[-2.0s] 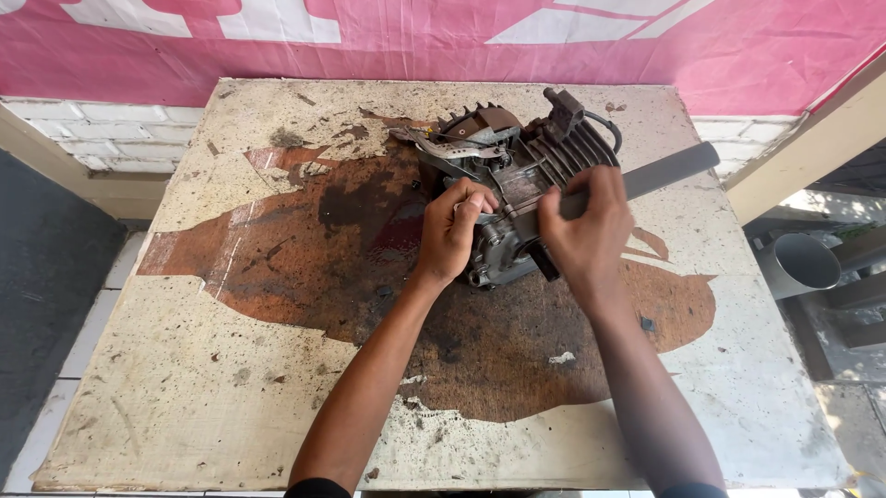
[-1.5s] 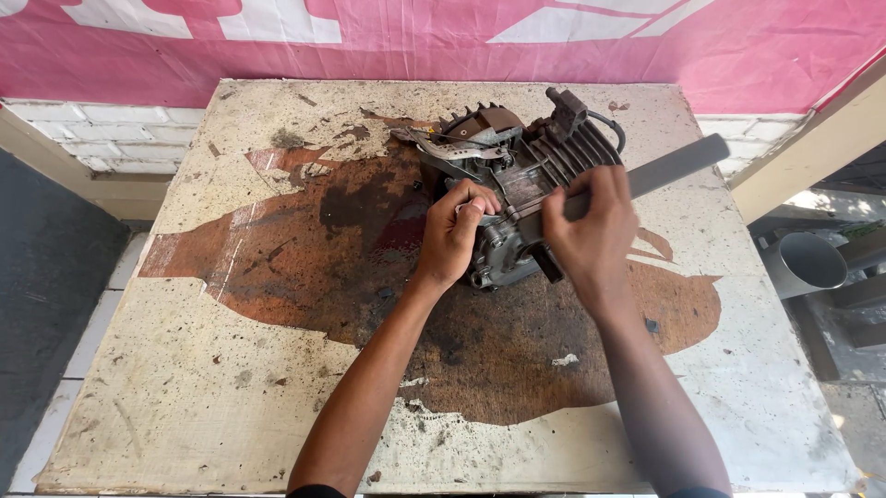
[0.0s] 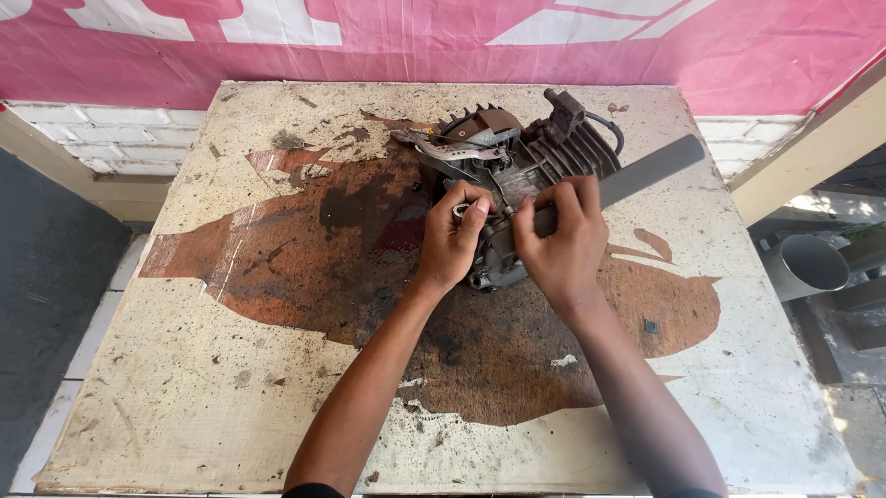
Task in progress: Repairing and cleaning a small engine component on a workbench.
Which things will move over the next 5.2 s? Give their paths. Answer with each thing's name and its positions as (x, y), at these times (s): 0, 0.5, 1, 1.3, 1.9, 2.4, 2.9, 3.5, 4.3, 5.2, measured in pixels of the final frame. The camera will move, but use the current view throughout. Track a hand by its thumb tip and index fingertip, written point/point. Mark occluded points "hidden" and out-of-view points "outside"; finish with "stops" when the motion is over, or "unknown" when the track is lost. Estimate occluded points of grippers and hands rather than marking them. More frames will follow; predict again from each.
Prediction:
long flat metal file: (606, 188) (609, 189) (608, 185) (631, 181) (607, 185) (608, 185) (611, 184) (615, 181) (609, 184) (626, 179)
right hand: (531, 197)/(537, 207) (527, 198)/(542, 207) (536, 194)/(544, 204) (562, 183)/(570, 190) (534, 193)/(543, 197) (532, 197)/(544, 206) (535, 197)/(543, 203) (546, 189)/(555, 192) (533, 193)/(541, 196) (542, 183)/(563, 195)

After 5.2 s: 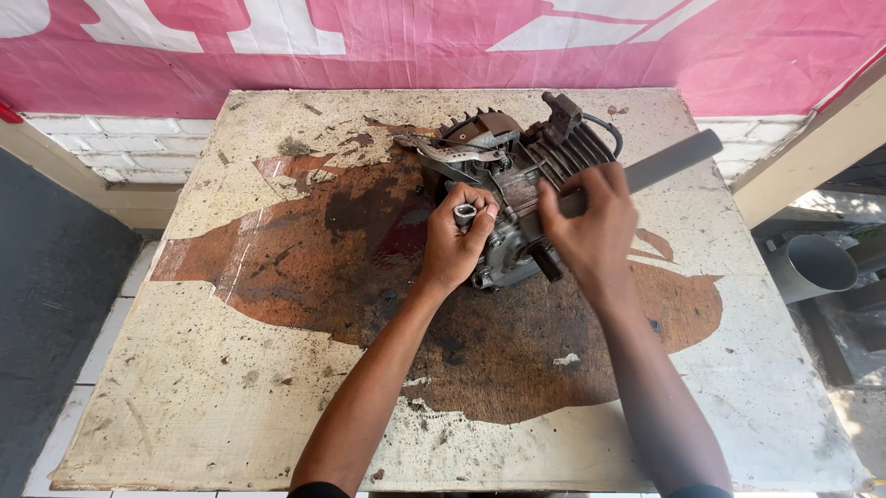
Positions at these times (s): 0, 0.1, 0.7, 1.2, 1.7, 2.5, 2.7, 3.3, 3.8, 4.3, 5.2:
long flat metal file: (626, 180) (608, 183) (603, 184) (608, 181) (617, 179) (612, 185) (612, 182) (630, 179) (618, 182) stops
right hand: (543, 184)/(563, 196) (520, 195)/(542, 205) (536, 191)/(552, 194) (533, 193)/(551, 197) (548, 188)/(560, 192) (540, 193)/(554, 194) (541, 190)/(557, 192) (570, 182)/(581, 182) (557, 187)/(571, 191) (555, 179)/(561, 190) (559, 177)/(566, 186)

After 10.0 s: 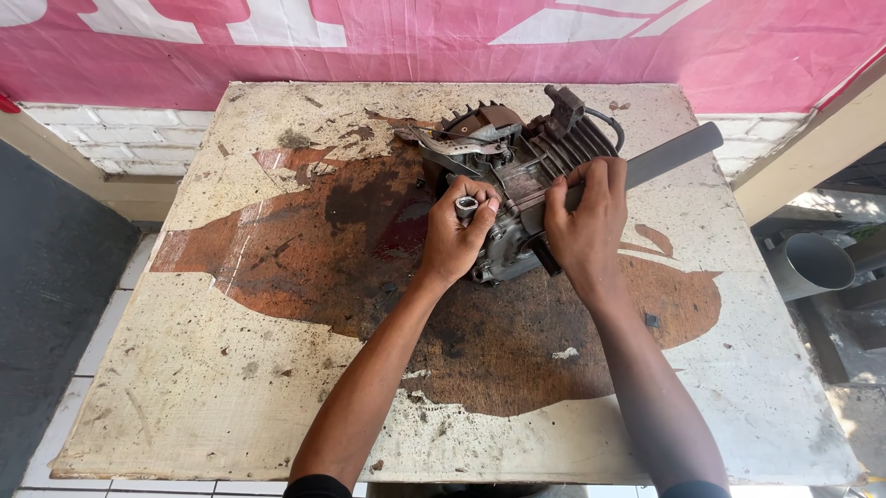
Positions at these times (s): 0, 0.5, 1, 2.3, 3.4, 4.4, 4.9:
long flat metal file: (624, 174) (619, 178) (617, 177) (614, 176) (609, 183) (604, 189) (620, 183)
left hand: (497, 203)/(489, 211) (498, 203)/(489, 211) (497, 202)/(489, 210) (498, 204)/(489, 211) (498, 203)/(489, 211) (469, 191)/(484, 212) (473, 194)/(482, 212)
right hand: (563, 179)/(568, 185) (558, 180)/(562, 187) (552, 181)/(555, 189) (551, 182)/(558, 187) (540, 189)/(549, 197) (545, 184)/(556, 194) (558, 182)/(576, 192)

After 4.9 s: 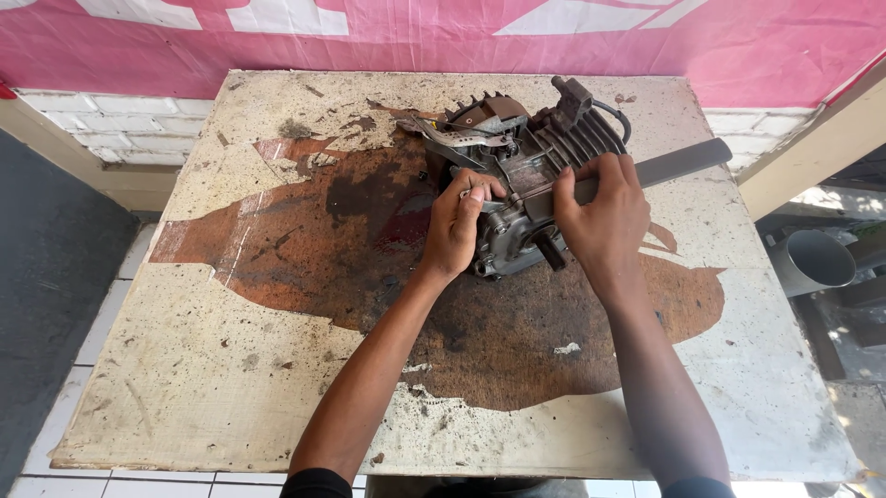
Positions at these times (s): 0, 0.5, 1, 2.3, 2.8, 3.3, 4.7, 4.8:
long flat metal file: (627, 177) (631, 173) (626, 174) (626, 174) (626, 176) (614, 179) (606, 181) (614, 177)
right hand: (564, 175)/(582, 185) (571, 174)/(580, 182) (559, 177)/(569, 187) (568, 171)/(575, 184) (571, 173)/(569, 188) (559, 172)/(566, 185) (520, 186)/(547, 194) (544, 178)/(566, 187)

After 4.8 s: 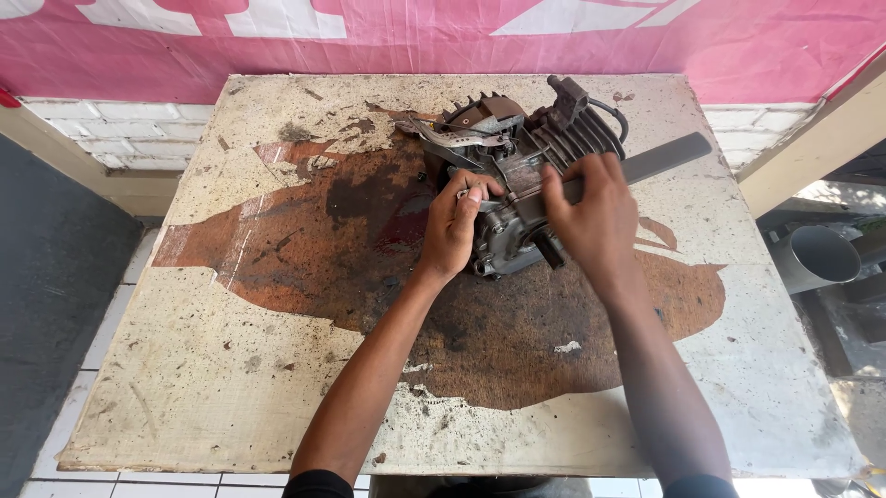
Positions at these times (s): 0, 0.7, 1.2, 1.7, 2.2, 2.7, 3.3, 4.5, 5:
right hand: (543, 177)/(566, 186) (541, 184)/(555, 190) (533, 193)/(545, 193) (530, 189)/(533, 198) (537, 184)/(544, 191) (544, 179)/(557, 184) (573, 168)/(580, 175) (533, 181)/(550, 191) (554, 179)/(561, 186)

